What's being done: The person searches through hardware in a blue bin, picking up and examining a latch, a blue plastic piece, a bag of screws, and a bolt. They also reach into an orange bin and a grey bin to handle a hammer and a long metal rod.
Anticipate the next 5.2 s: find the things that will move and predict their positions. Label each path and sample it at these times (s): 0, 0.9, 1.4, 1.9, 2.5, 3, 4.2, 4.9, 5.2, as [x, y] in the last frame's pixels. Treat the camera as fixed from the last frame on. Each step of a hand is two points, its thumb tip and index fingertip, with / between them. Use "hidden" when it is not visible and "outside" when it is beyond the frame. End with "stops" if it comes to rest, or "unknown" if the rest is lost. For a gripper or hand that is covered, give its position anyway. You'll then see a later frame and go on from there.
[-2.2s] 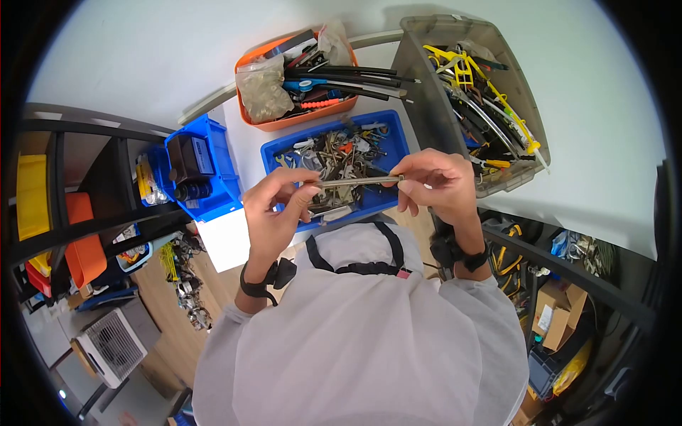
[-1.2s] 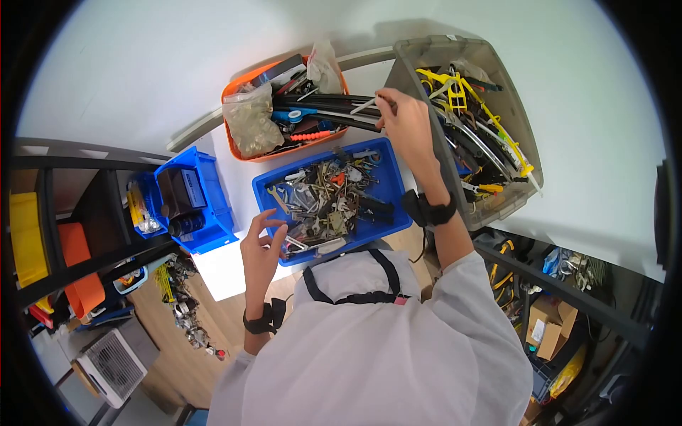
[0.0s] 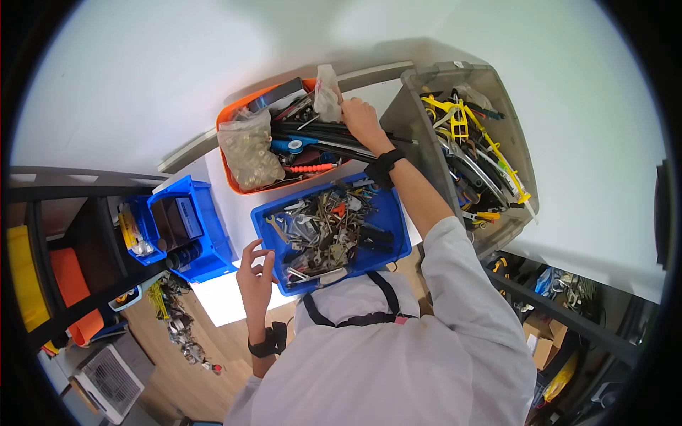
short steel bit: hidden hidden hidden hidden [382, 232] [366, 266] [341, 168] hidden hidden
left hand: [272, 254]/[261, 241] [275, 260]/[263, 247] [278, 262]/[266, 248] [284, 273]/[273, 259] [308, 266]/[305, 253] [351, 270]/[353, 261] [298, 270]/[290, 255] stops
right hand: [345, 113]/[348, 110] [362, 125]/[358, 117] [385, 220]/[387, 213] [380, 209]/[377, 204] [397, 238]/[395, 233] [382, 270]/[377, 263] [347, 173]/[350, 167] [353, 173]/[356, 164] [378, 202]/[380, 197]

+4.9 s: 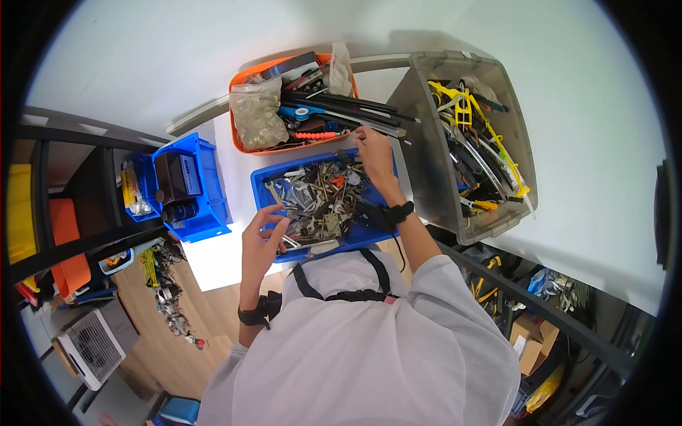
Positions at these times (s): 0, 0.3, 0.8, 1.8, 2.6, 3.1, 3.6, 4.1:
short grey metal bar: hidden hidden hidden [366, 190] [330, 236] [313, 233] [346, 135] hidden
left hand: [287, 223]/[282, 208] [285, 225]/[281, 211] [281, 234]/[275, 222] [287, 232]/[282, 220] [305, 247]/[308, 237] [292, 229]/[291, 212] [264, 237]/[251, 214] [258, 238]/[246, 219]
right hand: [355, 141]/[358, 133] [376, 174]/[379, 170] [374, 181]/[378, 180] [380, 187]/[377, 188] [357, 239]/[348, 218] [342, 241]/[335, 232] [353, 138]/[351, 134] [347, 129]/[346, 123]

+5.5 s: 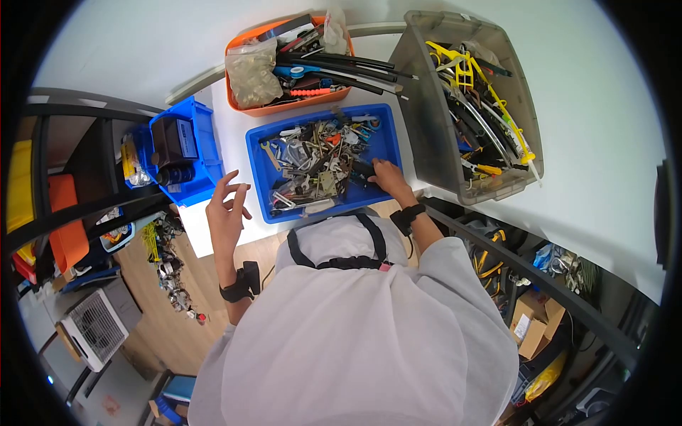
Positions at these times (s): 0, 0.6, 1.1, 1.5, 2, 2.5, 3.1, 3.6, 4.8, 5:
black-handled screwdriver: hidden hidden hidden hidden [313, 164] [294, 175] [356, 161] [502, 163] hidden hidden
right hand: [371, 180]/[375, 166] [344, 162]/[343, 147] [347, 150]/[340, 142] [349, 151]/[346, 146] [349, 153]/[351, 148] [333, 162]/[338, 123] [361, 169]/[355, 154] [499, 169]/[502, 168] [492, 168]/[492, 152] [457, 167]/[455, 150]

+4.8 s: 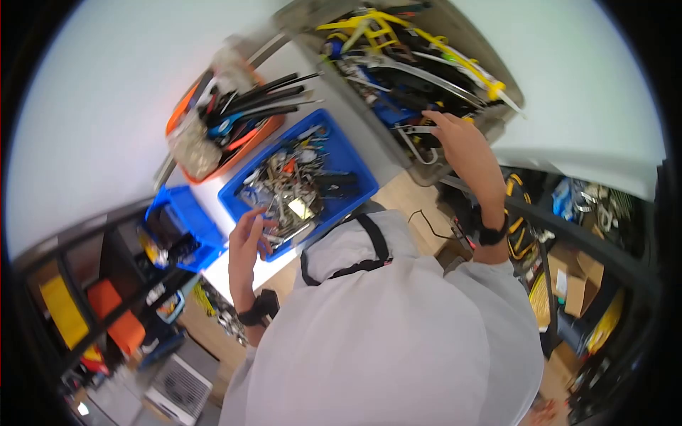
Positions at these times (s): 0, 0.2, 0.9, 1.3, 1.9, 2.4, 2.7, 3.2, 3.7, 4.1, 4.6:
rusty flat metal file: hidden hidden hidden hidden [277, 225] [269, 249] [290, 245] [298, 256] [254, 148] [232, 152] hidden
left hand: [259, 217]/[266, 210] [238, 229]/[244, 221] unknown
right hand: [434, 135]/[426, 115] [376, 162]/[367, 144] [310, 182]/[313, 173] [310, 182]/[316, 178] [277, 196]/[280, 193] [252, 217]/[259, 215] [274, 211]/[279, 208] [299, 224]/[293, 224] [257, 138]/[262, 139] [235, 137]/[242, 142] [231, 150]/[235, 141]

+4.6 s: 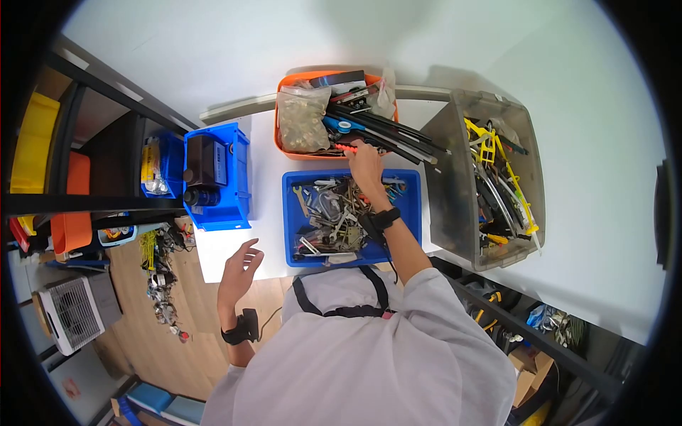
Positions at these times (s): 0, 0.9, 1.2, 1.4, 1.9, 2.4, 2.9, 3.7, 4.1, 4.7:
black hammer: hidden [383, 237] [383, 237] [383, 237] [383, 237] [381, 235] [374, 232] [379, 237] [378, 231] [358, 228]
left hand: [261, 255]/[257, 240] [294, 250]/[290, 236] [299, 253]/[295, 239] [298, 255]/[294, 241] [295, 256]/[290, 244] [296, 253]/[290, 240] [295, 253]/[289, 240] [295, 252]/[289, 239] [295, 251]/[290, 238] [316, 244]/[311, 216]
right hand: [348, 151]/[354, 146] [392, 246]/[396, 239] [389, 249]/[395, 244] [388, 247]/[393, 240] [385, 243]/[390, 237] [382, 245]/[389, 239] [382, 233]/[390, 230] [394, 238]/[404, 236] [396, 237]/[402, 240] [385, 232]/[394, 251]

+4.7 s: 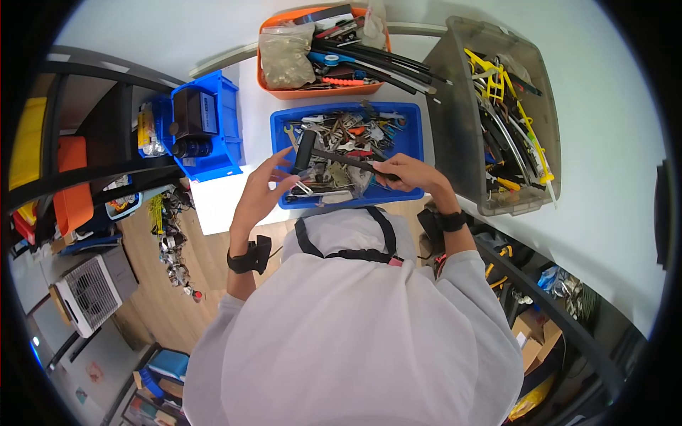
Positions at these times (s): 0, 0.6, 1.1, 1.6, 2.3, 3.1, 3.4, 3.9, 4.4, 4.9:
black hammer: [341, 159] [336, 167] [346, 159] [437, 176] [511, 109] [481, 87] hidden hidden hidden hidden
left hand: [295, 178]/[290, 149] [304, 184]/[297, 134] [287, 147]/[294, 154] [330, 136]/[341, 138] [359, 153]/[356, 139] [337, 152]/[334, 139] [330, 151]/[328, 138] [280, 166]/[280, 157] [249, 184]/[251, 174] [251, 181]/[252, 173]
right hand: [374, 163]/[386, 185] [372, 169]/[376, 196] [375, 181]/[378, 191] [455, 212]/[449, 205] [510, 97]/[506, 112] [486, 98]/[487, 96] [496, 115]/[497, 113] [454, 160]/[454, 142] [396, 177]/[400, 167] [397, 178]/[399, 164]

